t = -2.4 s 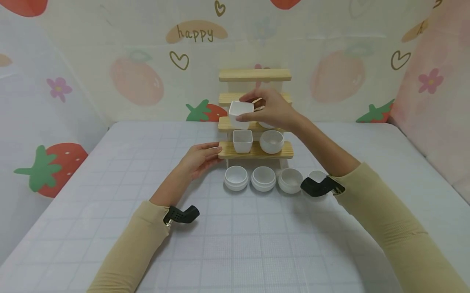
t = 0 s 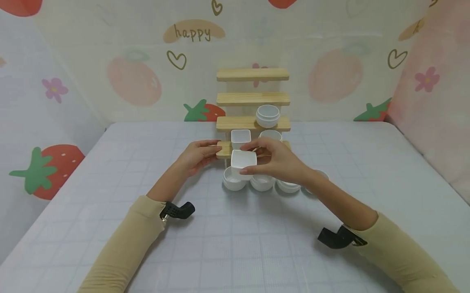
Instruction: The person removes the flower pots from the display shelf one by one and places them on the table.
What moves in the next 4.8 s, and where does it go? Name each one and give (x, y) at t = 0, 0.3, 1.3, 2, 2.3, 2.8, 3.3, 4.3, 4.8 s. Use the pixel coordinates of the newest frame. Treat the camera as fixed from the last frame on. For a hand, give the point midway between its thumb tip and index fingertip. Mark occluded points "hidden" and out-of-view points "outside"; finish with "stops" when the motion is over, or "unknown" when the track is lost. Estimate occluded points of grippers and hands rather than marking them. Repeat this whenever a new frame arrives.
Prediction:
white square flower pot: (243, 164) (244, 171) (237, 189) (236, 195) (235, 197) stops
right hand: (239, 160) (240, 166) (234, 183) (232, 189) (231, 191) (231, 194) (231, 195) (234, 186) (238, 174)

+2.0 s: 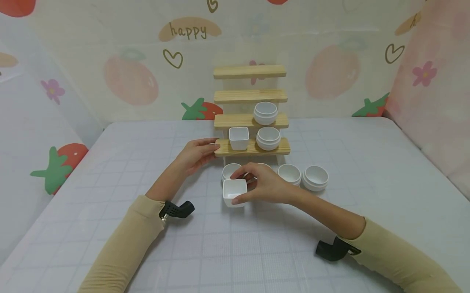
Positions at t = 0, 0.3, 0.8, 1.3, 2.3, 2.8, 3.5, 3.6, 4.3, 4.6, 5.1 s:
right hand: (231, 187) (230, 189) (229, 192) (229, 193) (232, 184) (237, 172) (239, 149) (239, 145) (243, 122) (253, 115) (266, 107)

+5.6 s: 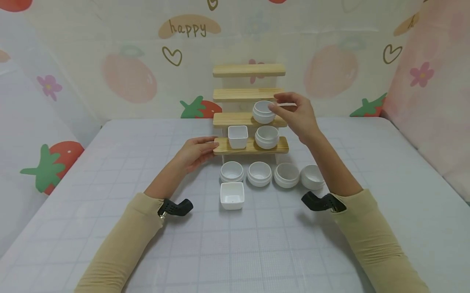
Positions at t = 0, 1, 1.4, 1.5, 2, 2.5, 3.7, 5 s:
white round flower pot: (264, 112) (263, 112) (264, 112) (264, 112) (264, 112) (265, 111) (273, 113) (279, 124)
right hand: (268, 105) (264, 111) (260, 111) (258, 111) (258, 110) (259, 110) (267, 112) (271, 122)

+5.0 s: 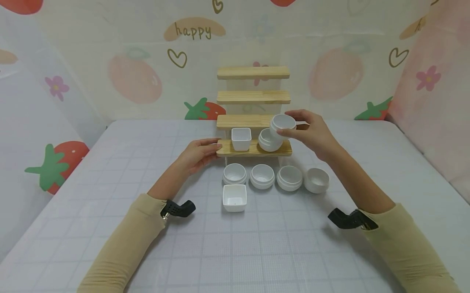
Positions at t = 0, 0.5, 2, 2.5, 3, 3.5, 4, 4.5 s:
white round flower pot: (283, 126) (282, 134) (274, 164) (271, 175) (269, 182) (269, 188) (267, 194) (268, 198)
right hand: (275, 124) (275, 129) (267, 160) (265, 171) (263, 178) (263, 184) (262, 190) (263, 192)

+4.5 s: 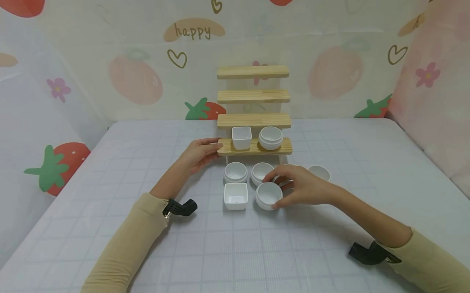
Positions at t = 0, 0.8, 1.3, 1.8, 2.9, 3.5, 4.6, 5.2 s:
right hand: (264, 191) (265, 193) (264, 193) (265, 192) (262, 177) (256, 167) (246, 144) (243, 132)

